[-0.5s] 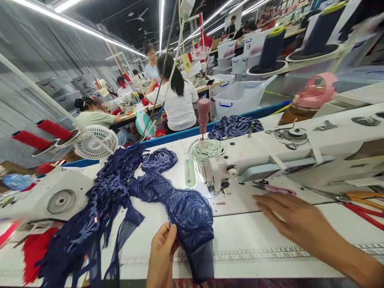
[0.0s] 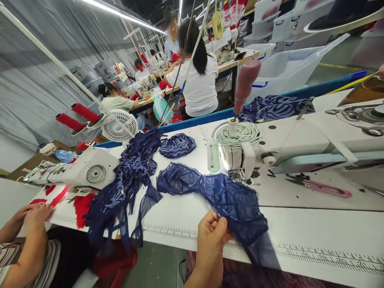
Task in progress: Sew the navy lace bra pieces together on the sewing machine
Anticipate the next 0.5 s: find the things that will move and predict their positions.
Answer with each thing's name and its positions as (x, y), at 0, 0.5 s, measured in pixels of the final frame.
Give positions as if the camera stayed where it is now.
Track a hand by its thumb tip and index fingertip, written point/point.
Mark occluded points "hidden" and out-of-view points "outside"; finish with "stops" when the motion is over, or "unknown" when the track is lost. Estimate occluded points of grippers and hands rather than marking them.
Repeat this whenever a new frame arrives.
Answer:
scissors with red and yellow handles: (344, 227) (277, 234)

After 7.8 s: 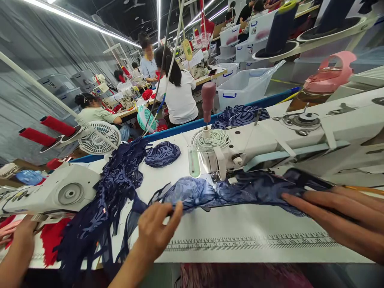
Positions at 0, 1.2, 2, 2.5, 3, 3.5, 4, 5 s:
navy lace bra: (222, 193) (223, 198) (224, 202) (225, 202) (226, 204) (222, 199) (221, 201) (224, 202)
left hand: (175, 208)/(184, 204) (236, 227)/(224, 202) (241, 228)/(225, 202) (238, 225)/(225, 201) (241, 227)/(226, 203) (218, 209)/(223, 207) (209, 209)/(218, 208) (213, 209)/(221, 200)
right hand: (309, 210)/(280, 200) (236, 198)/(222, 196) (214, 189)/(217, 190) (217, 188)/(219, 190) (214, 188)/(218, 189) (227, 195)/(224, 198) (228, 203)/(222, 201) (229, 196)/(216, 190)

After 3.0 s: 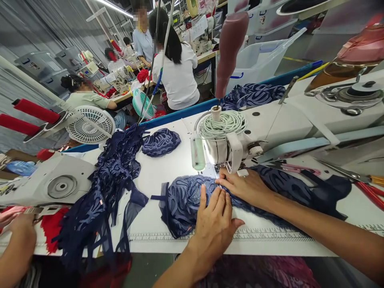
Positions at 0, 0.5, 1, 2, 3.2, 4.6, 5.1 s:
navy lace bra: (231, 196) (227, 192) (225, 193) (229, 194) (242, 248) (222, 224) (222, 225)
left hand: (247, 221)/(231, 195) (223, 203)/(227, 200) (213, 202)/(221, 201) (216, 202)/(225, 193) (166, 214)/(166, 218) (170, 201)/(170, 205) (169, 199)/(168, 191)
right hand: (218, 180)/(222, 180) (233, 188)/(229, 191) (234, 196)/(227, 193) (235, 189)/(220, 182) (296, 206)/(286, 208) unknown

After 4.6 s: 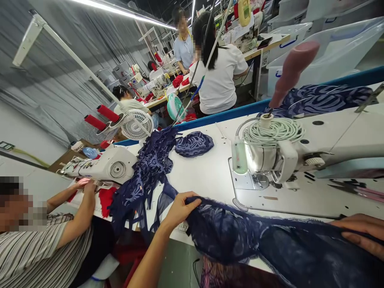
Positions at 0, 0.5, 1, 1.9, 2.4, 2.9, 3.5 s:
navy lace bra: (259, 236) (260, 237) (281, 241) (254, 235) (255, 242) (211, 234) (265, 238)
left hand: (202, 199)/(201, 204) (201, 197)/(200, 190) (272, 230)/(273, 229) (214, 207)/(220, 208) (211, 203)/(220, 204) unknown

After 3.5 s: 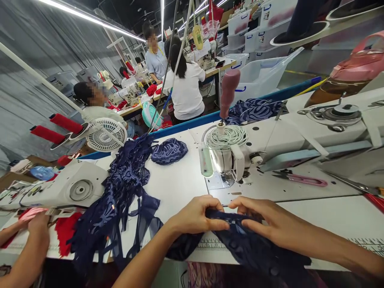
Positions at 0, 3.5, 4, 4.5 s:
navy lace bra: (234, 232) (220, 210) (220, 208) (218, 205)
left hand: (229, 227)/(223, 219) (220, 196)/(225, 192) (218, 192)/(225, 192) (219, 190)/(225, 190)
right hand: (241, 220)/(230, 208) (247, 196)/(228, 192) (249, 200)/(226, 188) (246, 197)/(227, 191)

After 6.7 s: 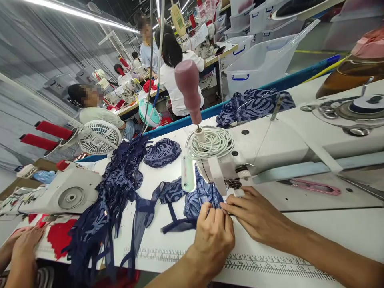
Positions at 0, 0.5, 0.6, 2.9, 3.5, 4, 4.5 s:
navy lace bra: (201, 198) (206, 213) (206, 214) (203, 207) (198, 218) (210, 231) (230, 230)
pink thread snips: (313, 187) (313, 187) (313, 187) (313, 187) (283, 213) (257, 235) hidden
left hand: (226, 215)/(228, 221) (215, 204)/(220, 200) (214, 203)/(219, 198) (208, 193)/(215, 192) (200, 181)/(196, 173) (201, 193)/(197, 192) (215, 211)/(210, 203)
right hand: (236, 208)/(224, 211) (242, 211)/(222, 210) (243, 210)/(219, 205) (244, 193)/(245, 207) (281, 189)/(265, 178) (247, 225)/(244, 218) unknown

